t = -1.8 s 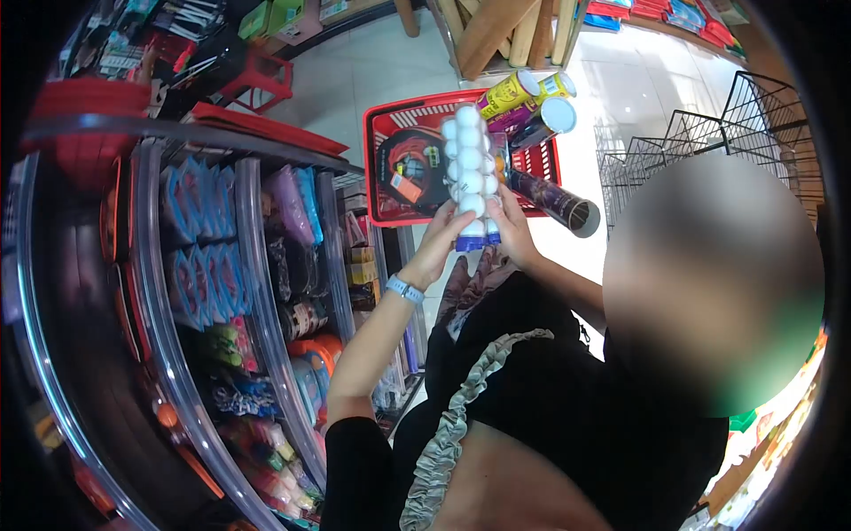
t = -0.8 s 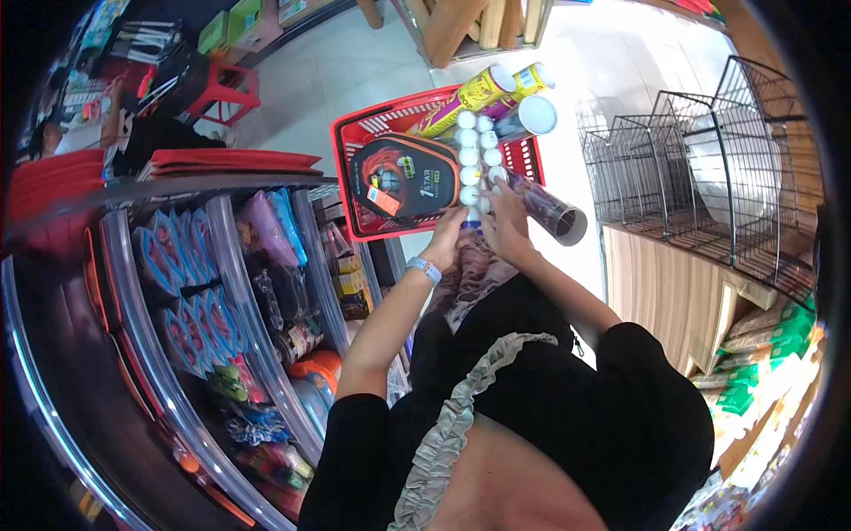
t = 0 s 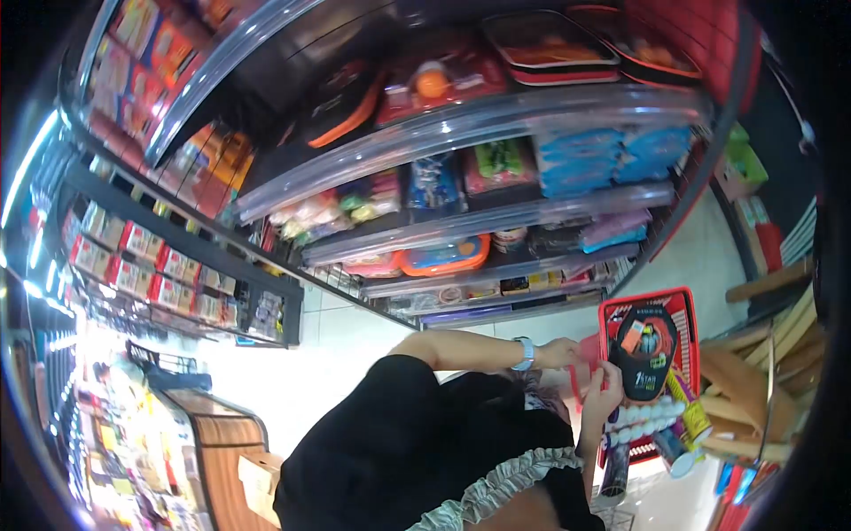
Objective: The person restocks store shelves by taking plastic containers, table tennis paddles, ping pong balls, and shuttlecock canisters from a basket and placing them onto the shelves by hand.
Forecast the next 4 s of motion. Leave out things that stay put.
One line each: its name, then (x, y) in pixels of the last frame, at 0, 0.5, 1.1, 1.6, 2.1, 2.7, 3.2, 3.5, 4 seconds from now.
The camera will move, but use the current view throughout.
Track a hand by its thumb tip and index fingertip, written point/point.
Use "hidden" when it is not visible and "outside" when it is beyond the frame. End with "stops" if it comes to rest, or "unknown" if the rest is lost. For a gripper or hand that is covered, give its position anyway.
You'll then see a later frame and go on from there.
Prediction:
black paddle case with orange trim: (342, 106) (342, 106) (342, 112) (317, 92) (312, 84) (322, 114) (313, 112) (309, 112) (336, 108)
flat black paddle cover: (282, 143) (282, 143) (299, 127) (306, 111) (324, 105) hidden hidden hidden hidden
left hand: (579, 361)/(584, 357) (294, 204)/(304, 195) (294, 137)/(295, 124) (300, 108)/(307, 111) (297, 95)/(311, 91) (306, 119)/(311, 114) (312, 115)/(311, 112) (302, 103)/(309, 104) (309, 94)/(315, 93)
right hand: (601, 372)/(602, 364) (366, 214)/(347, 200) (328, 144)/(287, 122) (303, 113)/(258, 100) (300, 104)/(261, 89) (317, 143)/(295, 125) (306, 150)/(296, 131) (291, 170)/(289, 136) (320, 128)/(335, 98)

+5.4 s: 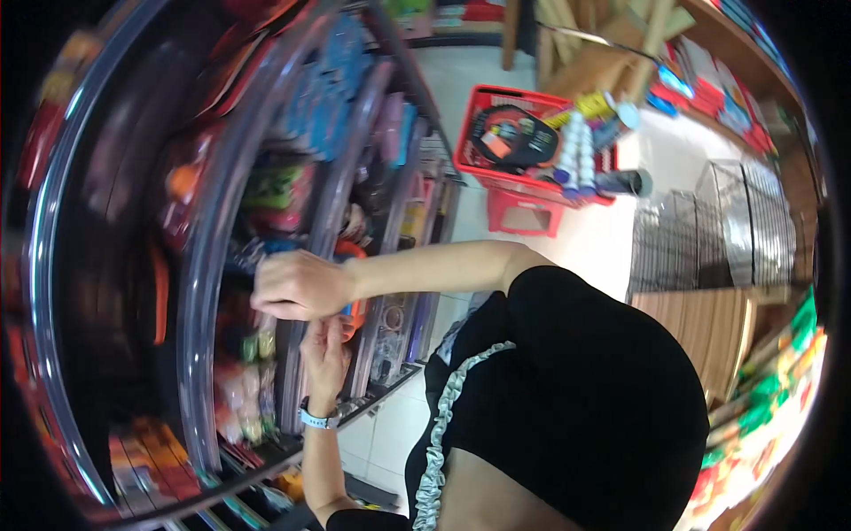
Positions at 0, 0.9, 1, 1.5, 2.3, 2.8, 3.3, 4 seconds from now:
bunch of clear tubes of white ping pong balls: (576, 153) (576, 153) (581, 145) (573, 156) (560, 107) (399, 172) (165, 412) (152, 414)
left hand: (336, 321)/(343, 311) (552, 167)/(542, 169) (555, 163)/(547, 171) (566, 153)/(563, 164) (570, 133)/(559, 122) (472, 245)/(410, 219) (196, 461)/(188, 434) (152, 437)/(154, 434)
right hand: (269, 312)/(269, 307) (589, 152)/(589, 144) (591, 147)/(592, 139) (582, 146)/(579, 161) (575, 99)/(559, 99) (426, 176)/(389, 157) (153, 409)/(152, 390) (145, 406)/(133, 380)

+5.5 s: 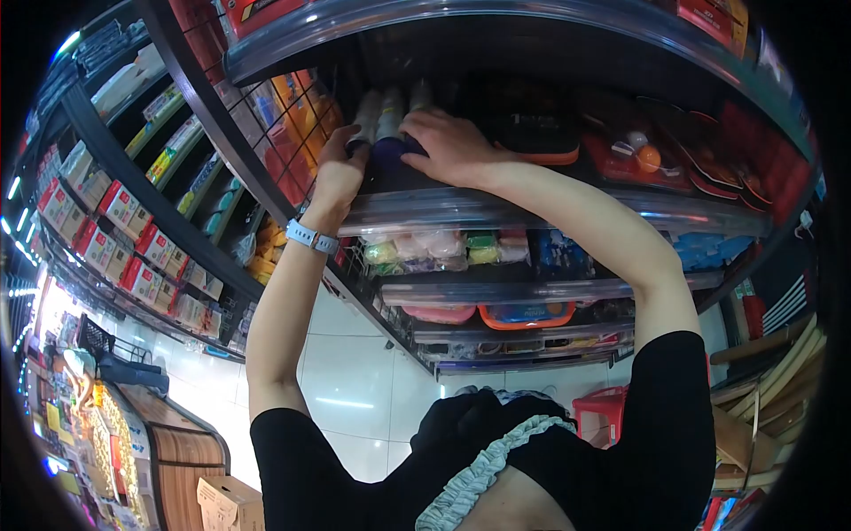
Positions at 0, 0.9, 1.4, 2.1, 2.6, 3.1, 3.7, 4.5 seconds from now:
bunch of clear tubes of white ping pong balls: (390, 122) (382, 121) (379, 123) (400, 137) stops
dark purple shuttlecock canister: (654, 502) (654, 502) (654, 502) (654, 502) (654, 502) (655, 500) (678, 501) (644, 444)
blue shuttlecock canister with white cap: (690, 480) (690, 480) (690, 480) (690, 480) (690, 480) (687, 470) (699, 483) (749, 367)
left hand: (365, 146)/(359, 127) (385, 158)/(389, 156) (396, 166)/(395, 160) (463, 210)/(458, 181) (647, 455)/(654, 445) (662, 494)/(651, 505) (688, 496)/(678, 508) (648, 465)/(635, 424)
right hand: (408, 160)/(407, 133) (421, 144)/(407, 123) (419, 134)/(410, 112) (591, 369)/(591, 362) (689, 475)/(695, 469) (692, 482)/(699, 475) (702, 500)/(708, 488) (758, 472)/(779, 406)

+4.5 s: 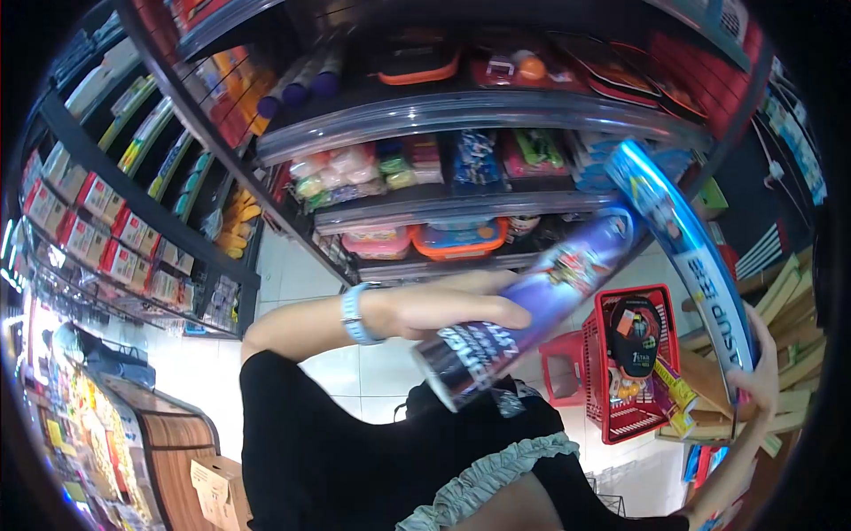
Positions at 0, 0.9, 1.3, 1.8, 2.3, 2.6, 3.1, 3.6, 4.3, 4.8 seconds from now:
dark purple shuttlecock canister: (532, 305) (257, 119) (282, 99) (278, 97) (267, 113) stops
blue shuttlecock canister with white cap: (689, 259) (352, 84) (325, 83) (318, 82) (316, 102) stops
yellow and magenta shuttlecock canister: (673, 385) (673, 385) (673, 385) (673, 385) (673, 385) (673, 385) (678, 376) (698, 373) (678, 343) (647, 304)
yellow and magenta shuttlecock canister: (669, 409) (669, 409) (669, 409) (669, 409) (669, 409) (669, 409) (669, 409) (669, 409) (668, 386) (708, 370)
left hand: (529, 318)/(534, 298) (268, 90)/(277, 108) (301, 66)/(302, 81) (278, 53)/(272, 81) (453, 258)/(480, 221) (544, 361)/(568, 344) (663, 379)/(657, 384) (685, 371)/(672, 386) (701, 349)/(690, 365) (668, 335)/(660, 329)
right hand: (730, 380)/(743, 307) (344, 67)/(350, 80) (315, 55)/(324, 69) (335, 62)/(364, 54) (485, 263)/(496, 243) (574, 387)/(588, 373) (680, 399)/(705, 391) (708, 387)/(723, 376) (670, 418)/(683, 399) (705, 424)/(724, 401)

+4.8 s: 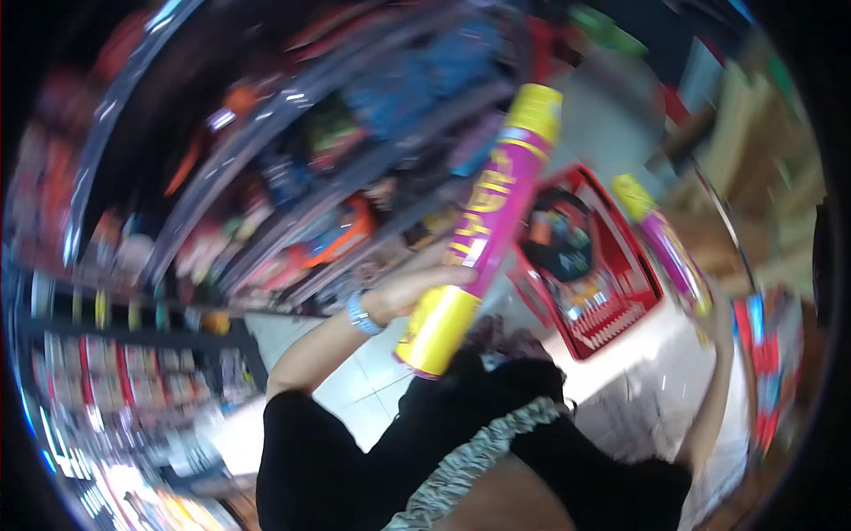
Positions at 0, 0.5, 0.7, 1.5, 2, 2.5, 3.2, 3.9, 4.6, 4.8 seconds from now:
yellow and magenta shuttlecock canister: (484, 226) (184, 322) (142, 342) (109, 295) (115, 252) (108, 251) (106, 257) (104, 279) (101, 273) (105, 269)
yellow and magenta shuttlecock canister: (665, 246) (305, 199) (199, 239) (109, 228) (107, 233) (109, 248) (112, 245) stops
left hand: (473, 275)/(489, 258) (171, 383)/(197, 338) (128, 382)/(151, 350) (89, 278)/(107, 280) (98, 236)/(106, 230) (85, 241)/(96, 239) (120, 276)/(85, 262) (117, 291)/(86, 279) (113, 291)/(85, 272) (114, 287)/(87, 267)
right hand: (692, 310)/(707, 275) (416, 293)/(426, 229) (242, 247)/(260, 240) (82, 242)/(98, 230) (84, 243)/(102, 232) (103, 264)/(99, 232) (104, 258)/(100, 230) (109, 259)/(111, 221) (117, 259)/(113, 220) (118, 260)/(113, 220)

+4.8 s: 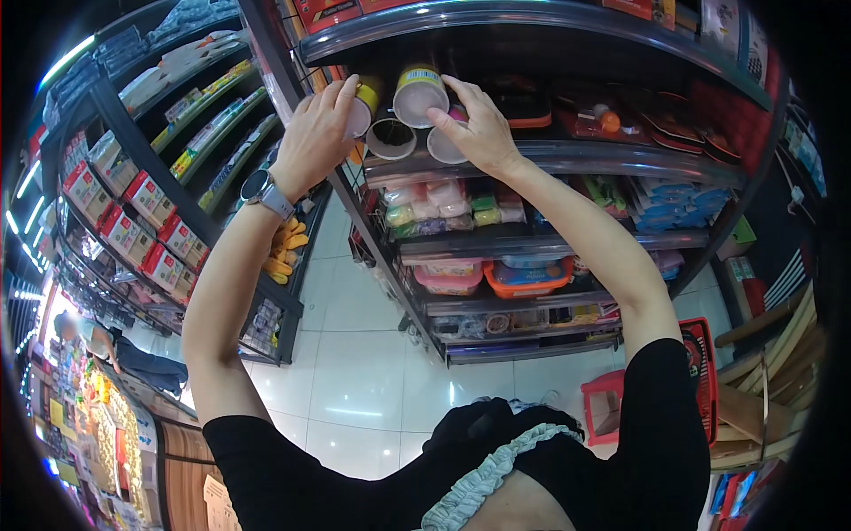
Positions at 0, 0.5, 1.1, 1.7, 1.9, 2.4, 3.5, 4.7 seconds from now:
yellow and magenta shuttlecock canister: (356, 108) (375, 90) (363, 97) (350, 122) (354, 132) stops
black 1 Star paddle case with flame picture: (697, 365) (697, 365) (697, 365) (697, 365) (697, 365) (697, 365) (729, 337) (737, 241)
left hand: (346, 136)/(355, 75) (385, 119)/(370, 54) (372, 139)/(350, 65) (359, 145)/(338, 98) (361, 148)/(348, 99) (488, 322)/(514, 303) (673, 372)/(669, 375) (663, 255)/(652, 240)
right hand: (431, 116)/(449, 78) (435, 122)/(454, 82) (432, 118)/(452, 80) (474, 148)/(489, 111) (503, 193)/(517, 156) (566, 390)/(574, 374) (692, 365)/(690, 373) (737, 288)/(728, 283)

